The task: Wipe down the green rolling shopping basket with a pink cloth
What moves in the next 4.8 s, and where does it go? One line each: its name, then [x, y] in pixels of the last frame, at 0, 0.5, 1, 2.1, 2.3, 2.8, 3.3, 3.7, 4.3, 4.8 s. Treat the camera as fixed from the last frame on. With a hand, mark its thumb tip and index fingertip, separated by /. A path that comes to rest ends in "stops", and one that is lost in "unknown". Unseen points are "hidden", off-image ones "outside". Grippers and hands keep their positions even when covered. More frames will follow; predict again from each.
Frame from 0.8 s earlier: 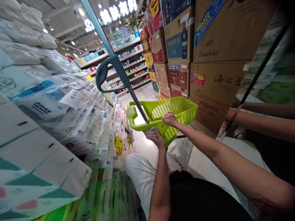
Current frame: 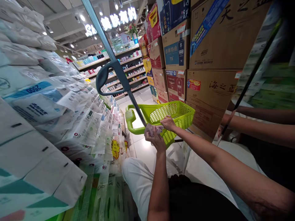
green rolling shopping basket: [161, 118] [162, 118] [164, 118] [162, 117] [161, 117] [159, 120] [157, 121] [155, 120] [156, 116] [154, 115]
pink cloth: [153, 130] [153, 132] [157, 135] [158, 141] [155, 137] [153, 137] [141, 135] [130, 130] [141, 126] [145, 127]
left hand: [157, 136]/[154, 128] [158, 134]/[156, 130] [159, 139]/[159, 133] [161, 145]/[160, 137] [157, 141]/[155, 132] [154, 142]/[150, 135] [141, 137]/[138, 132] [129, 134]/[128, 129] [141, 126]/[139, 124] [143, 129]/[143, 125]
right hand: [161, 122]/[163, 127] [161, 121]/[163, 127] [162, 119]/[164, 125] [162, 120]/[163, 126] [162, 121]/[163, 126] [160, 122]/[161, 127] [158, 123]/[161, 128] [157, 122]/[160, 126] [152, 120]/[154, 125] [153, 118]/[155, 123]

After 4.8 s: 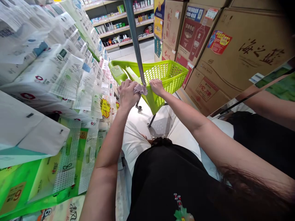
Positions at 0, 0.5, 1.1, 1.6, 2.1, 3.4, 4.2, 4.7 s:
pink cloth: [138, 89] [133, 84] [141, 85] [141, 85] [145, 81] hidden [141, 78] [139, 89]
left hand: [135, 91]/[137, 86] [131, 85]/[131, 85] [139, 84]/[138, 84] [140, 85]/[140, 84] [145, 79]/[144, 79] unknown

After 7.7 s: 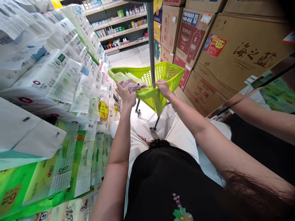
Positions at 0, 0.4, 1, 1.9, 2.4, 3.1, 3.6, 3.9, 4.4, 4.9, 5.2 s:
pink cloth: [132, 86] [135, 87] [134, 87] [133, 87] [130, 84] [130, 83] [130, 82] [130, 81] [131, 82] [146, 87] [144, 87]
left hand: [137, 90]/[137, 85] [139, 90]/[139, 86] [136, 88]/[136, 85] [131, 89]/[132, 84] [130, 86]/[130, 81] [132, 81]/[131, 82] [132, 81]/[130, 81] [132, 79]/[130, 80] [131, 82]/[131, 78] [142, 89]/[145, 84] [140, 88]/[142, 84]

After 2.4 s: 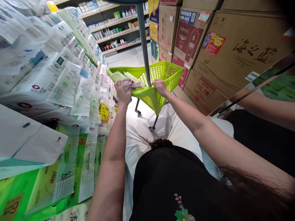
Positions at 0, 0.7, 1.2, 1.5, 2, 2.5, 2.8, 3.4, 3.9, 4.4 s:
pink cloth: [130, 85] [130, 83] [130, 82] [130, 81] [131, 82] [147, 87] [144, 86] [151, 85] [149, 87] [153, 84]
left hand: [130, 87]/[130, 81] [132, 82]/[131, 82] [132, 82]/[130, 81] [132, 79]/[130, 80] [131, 82]/[130, 79] [143, 89]/[146, 84] [141, 88]/[143, 83] [151, 86]/[147, 88] [149, 91]/[148, 86] [155, 83]/[152, 84]
right hand: [152, 80]/[151, 86] [154, 79]/[153, 86] [153, 78]/[152, 85] [153, 77]/[152, 84] [153, 78]/[153, 85] [159, 79]/[158, 84] [160, 79]/[158, 83] [161, 80]/[161, 84] unknown

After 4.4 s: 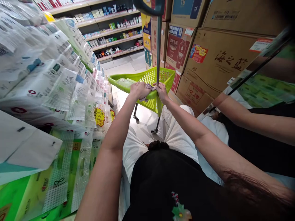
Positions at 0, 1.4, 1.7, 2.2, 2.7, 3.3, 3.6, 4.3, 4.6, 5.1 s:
green rolling shopping basket: [147, 84] [144, 88] [142, 89] [142, 89] [144, 89] [143, 90] [143, 89] stops
pink cloth: [147, 89] [139, 82] [130, 83] [130, 86] [135, 85] [131, 84] [138, 86] [127, 86] [125, 88] [134, 95]
left hand: [150, 88]/[147, 89] [135, 84]/[136, 80] [129, 86]/[129, 79] [129, 90]/[129, 83] [133, 88]/[133, 82] [129, 85]/[128, 84] [137, 89]/[136, 81] [122, 91]/[123, 81] [117, 84]/[117, 79] [136, 96]/[130, 87]
right hand: [154, 85]/[153, 86] [159, 81]/[159, 86] [158, 81]/[158, 86] [158, 82]/[159, 87] [160, 83]/[159, 86] [165, 79]/[164, 75] [151, 82]/[153, 86] [157, 83]/[160, 89] stops

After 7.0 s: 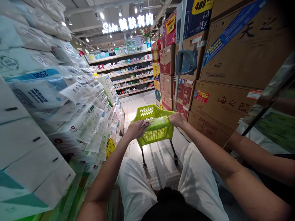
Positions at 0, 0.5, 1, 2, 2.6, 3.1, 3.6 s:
pink cloth: [144, 124] [144, 127] [150, 132] [146, 131] [143, 131] [148, 130] [149, 133]
left hand: [146, 125]/[144, 126] [145, 127]/[144, 126] [147, 135]/[152, 130] [143, 132]/[145, 127] [147, 132]/[141, 127] [149, 129]/[146, 128] [148, 133]/[146, 130]
right hand: [169, 116]/[171, 121] [170, 117]/[172, 121] [170, 117]/[173, 122] [169, 117]/[172, 121] [169, 116]/[172, 120] [161, 115]/[163, 118] [163, 116]/[164, 117]

